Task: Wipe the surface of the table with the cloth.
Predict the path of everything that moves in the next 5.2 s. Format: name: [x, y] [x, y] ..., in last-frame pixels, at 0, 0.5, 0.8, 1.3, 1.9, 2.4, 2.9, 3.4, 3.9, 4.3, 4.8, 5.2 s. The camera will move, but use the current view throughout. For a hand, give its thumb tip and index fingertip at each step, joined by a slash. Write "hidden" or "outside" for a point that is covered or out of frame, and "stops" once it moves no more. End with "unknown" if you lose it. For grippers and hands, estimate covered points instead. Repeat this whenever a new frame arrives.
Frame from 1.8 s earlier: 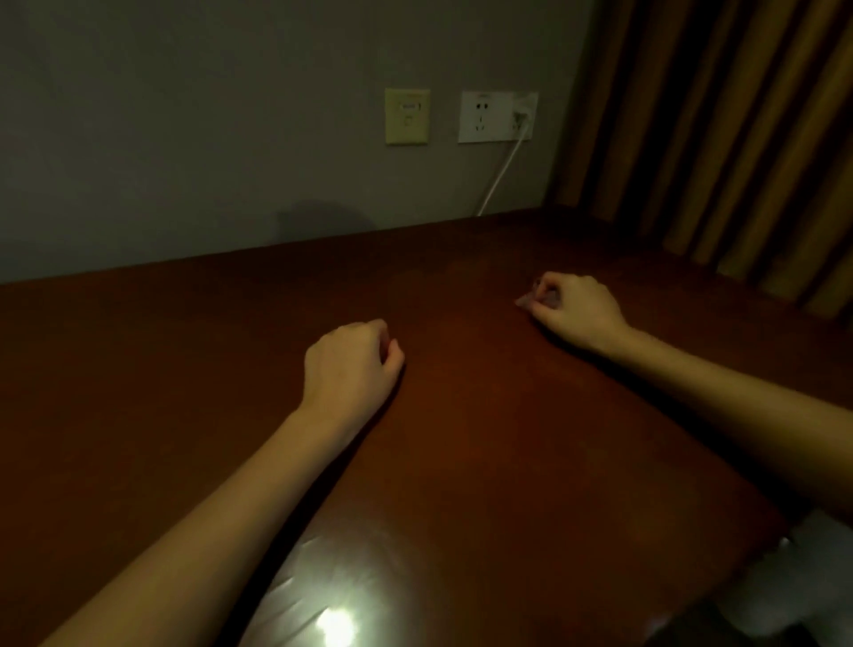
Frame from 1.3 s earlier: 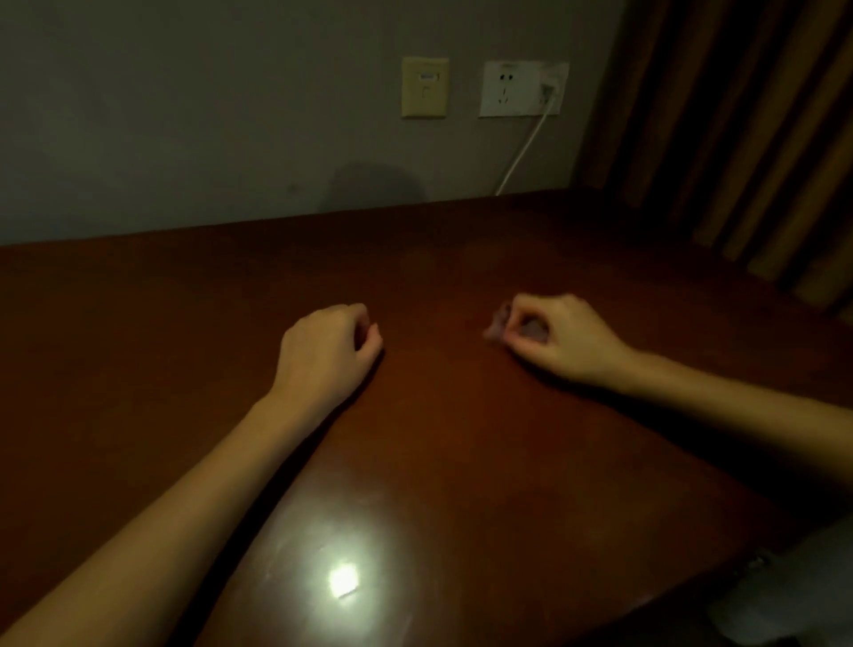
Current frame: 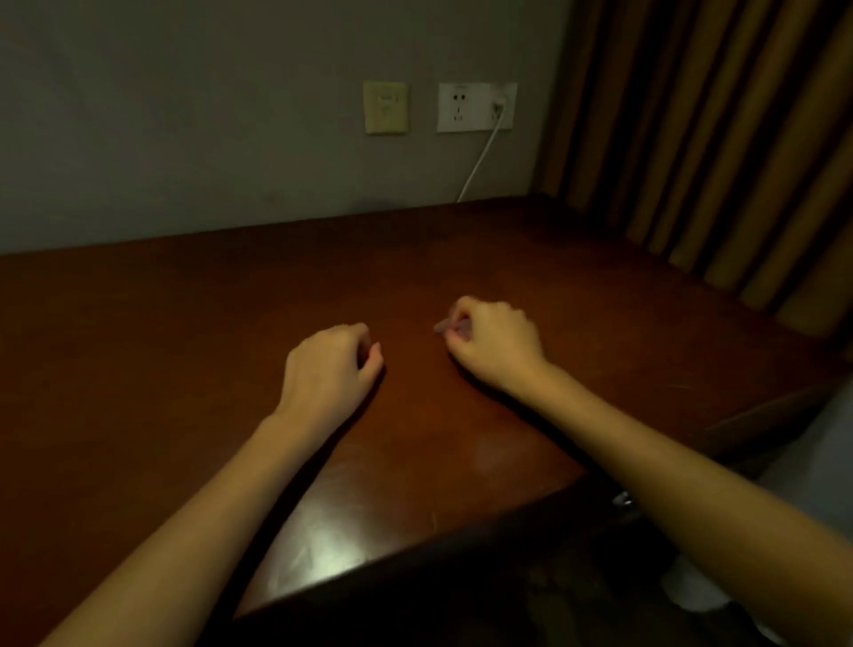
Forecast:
small purple cloth: [456, 326] [457, 351] [513, 439] [537, 436] [596, 389] [641, 393] [691, 387] [724, 365] [715, 343] [683, 394] [659, 374] [588, 415]
left hand: [379, 336]/[368, 355] [374, 338]/[363, 359] [374, 341]/[364, 360] [373, 342]/[363, 362] [377, 343]/[365, 360] [377, 345]/[365, 361] [377, 348]/[367, 360] [379, 349]/[366, 366] [384, 348]/[372, 364] [420, 334]/[405, 351] [457, 310]/[445, 325] [460, 312]/[449, 324]
right hand: [449, 331]/[447, 326] [446, 353]/[445, 345] [493, 453]/[497, 458] [518, 454]/[522, 456] [567, 394]/[577, 400] [602, 400]/[619, 412] [654, 392]/[674, 404] [693, 372]/[715, 384] [683, 354]/[705, 364] [656, 411]/[675, 417] [636, 389]/[656, 392] [564, 425]/[584, 428]

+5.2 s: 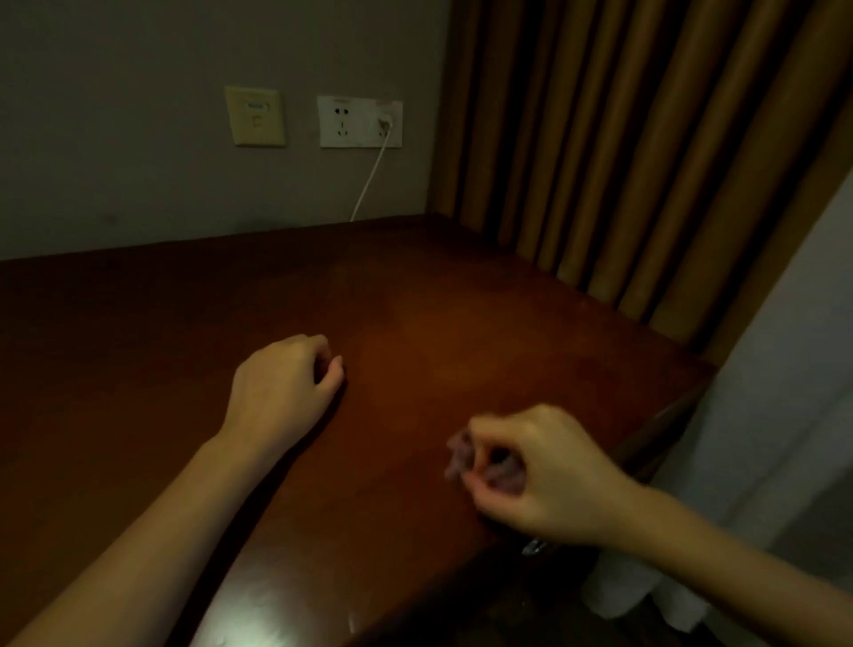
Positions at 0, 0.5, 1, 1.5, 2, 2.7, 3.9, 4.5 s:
small purple cloth: [484, 464] [503, 355] [362, 371] [435, 441] [486, 337] [477, 343] [422, 293] [422, 295]
left hand: [342, 347]/[330, 363] [339, 349]/[327, 363] [333, 342]/[323, 363] [336, 342]/[326, 362] [324, 339]/[318, 357] [317, 337]/[312, 357] [297, 272]/[288, 288] [296, 271]/[288, 287]
right hand: [459, 478]/[480, 481] [484, 367]/[497, 371] [341, 383]/[351, 378] [414, 452]/[430, 458] [471, 345]/[480, 348] [461, 350]/[468, 351] [412, 298]/[416, 298] [412, 300]/[415, 295]

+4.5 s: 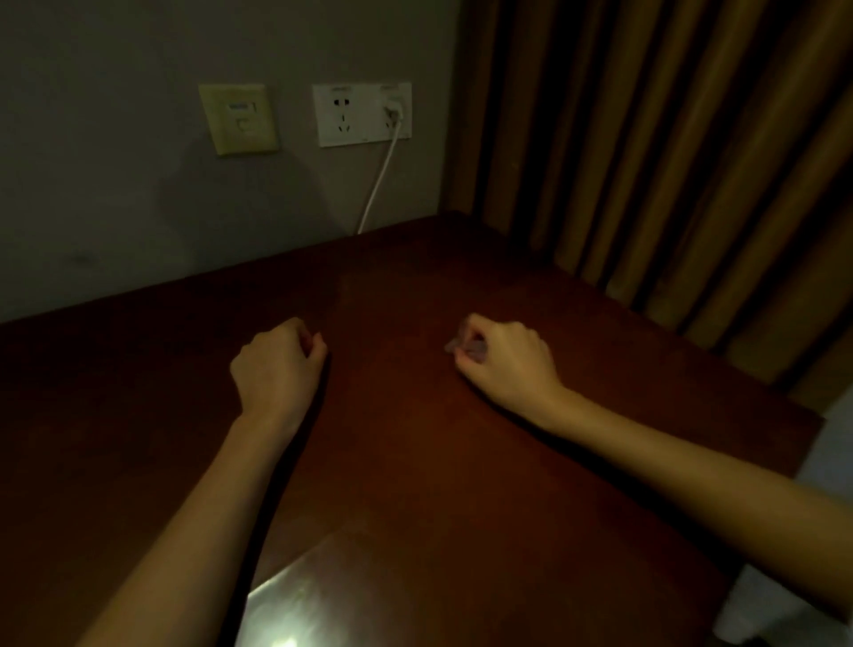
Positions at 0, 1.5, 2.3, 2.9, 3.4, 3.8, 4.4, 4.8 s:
small purple cloth: [469, 347] [394, 372] [299, 321] [303, 313] [344, 293] [312, 231] [289, 248] [375, 309]
left hand: [316, 327]/[309, 346] [311, 325]/[307, 339] [263, 305]/[256, 319] [258, 304]/[252, 314] [253, 302]/[253, 313] [255, 299]/[253, 313] [259, 303]/[255, 314] [265, 309]/[257, 322]
right hand: [458, 353]/[461, 348] [382, 384]/[388, 380] [283, 330]/[293, 324] [291, 323]/[292, 317] [335, 304]/[334, 303] [304, 238]/[316, 237] [274, 252]/[287, 255] [366, 312]/[368, 315]

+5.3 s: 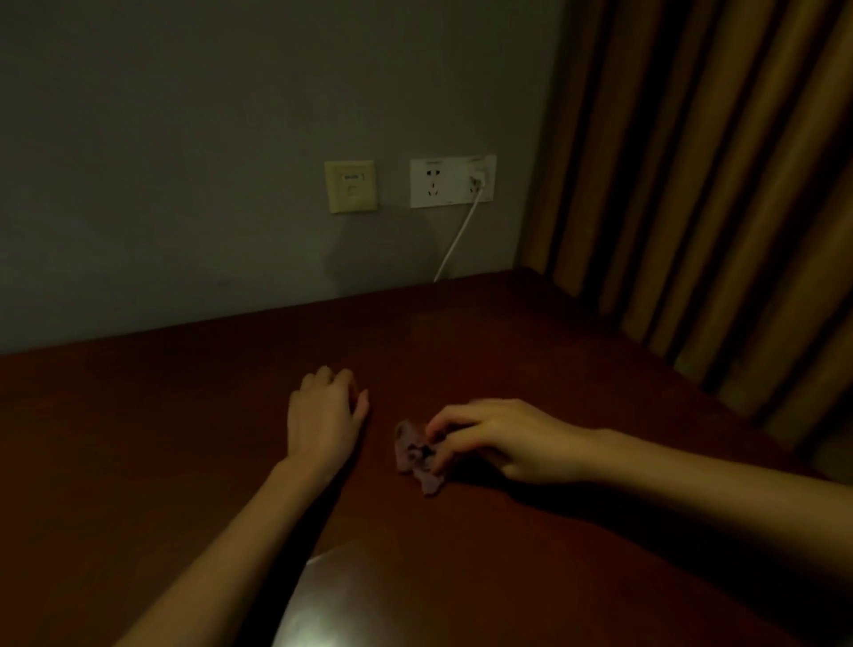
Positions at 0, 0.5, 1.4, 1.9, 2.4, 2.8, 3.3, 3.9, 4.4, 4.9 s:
small purple cloth: [420, 456] [387, 315] [450, 283] [460, 280] [446, 288] [412, 339] [471, 349] [476, 375] [528, 347] [524, 335]
left hand: [361, 386]/[350, 392] [372, 347]/[364, 323] [374, 345]/[365, 321] [374, 347]/[364, 330] [372, 348]/[363, 331] [370, 355]/[362, 340] stops
right hand: [474, 448]/[432, 462] [435, 314]/[401, 318] [482, 295]/[455, 288] [489, 292]/[463, 286] [476, 305]/[440, 295] [463, 350]/[412, 341] [525, 378]/[472, 352] [539, 404]/[476, 377] [582, 382]/[526, 347] [575, 367]/[517, 336]

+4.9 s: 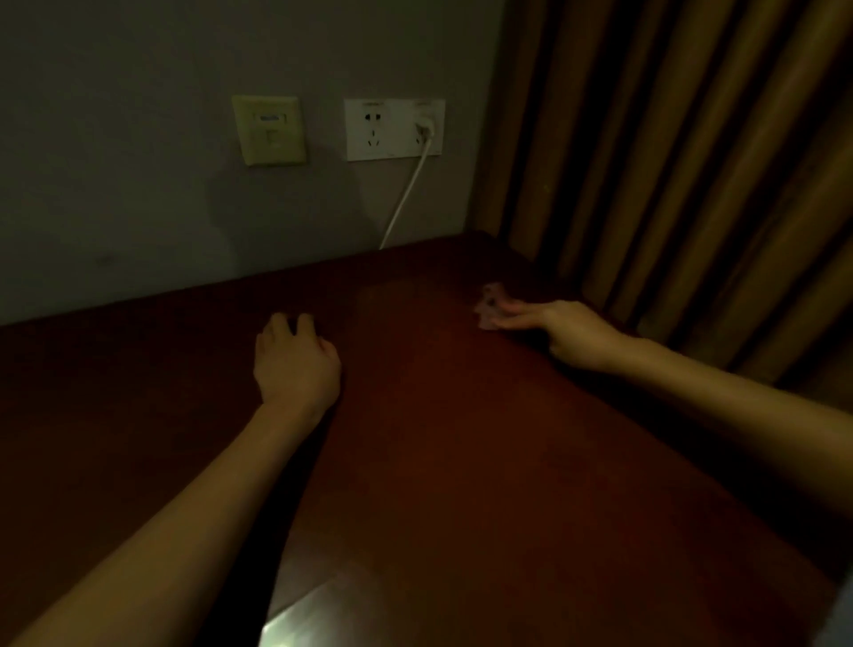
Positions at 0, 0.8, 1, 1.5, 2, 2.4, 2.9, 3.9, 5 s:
small purple cloth: [492, 307] [580, 416] [494, 435] [609, 452] [652, 431] [531, 414] [485, 542] [765, 529] [644, 373]
left hand: [317, 336]/[305, 320] [323, 342]/[310, 328] [343, 377]/[339, 351] [334, 436]/[343, 402] [438, 443]/[447, 415] [436, 450]/[443, 419] [437, 448]/[443, 424] [438, 451]/[444, 421] [471, 358]/[471, 346]
right hand: [547, 339]/[485, 309] [585, 452]/[561, 438] [501, 456]/[481, 447] [632, 482]/[599, 474] [662, 458]/[635, 447] [539, 437]/[515, 433] [511, 578]/[467, 564] [758, 570]/[734, 540] [643, 389]/[628, 378]

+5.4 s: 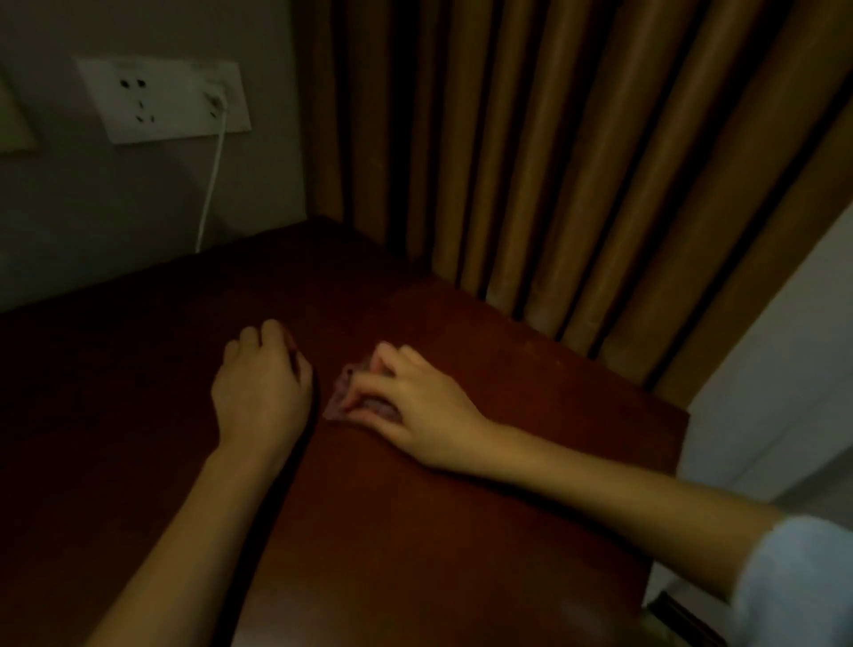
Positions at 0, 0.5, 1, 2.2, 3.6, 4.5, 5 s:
small purple cloth: [356, 395] [432, 396] [456, 327] [355, 252] [295, 221] [320, 223] [303, 212]
left hand: [294, 351]/[279, 347] [298, 350]/[286, 345] [299, 344]/[286, 341] [261, 298]/[256, 299] [270, 303]/[263, 303] [273, 311]/[264, 311] [261, 296]/[258, 295]
right hand: [349, 410]/[346, 398] [425, 416]/[416, 406] [449, 338]/[445, 334] [356, 256]/[355, 253] [299, 226]/[287, 221] [326, 232]/[314, 218] [310, 221]/[300, 211]

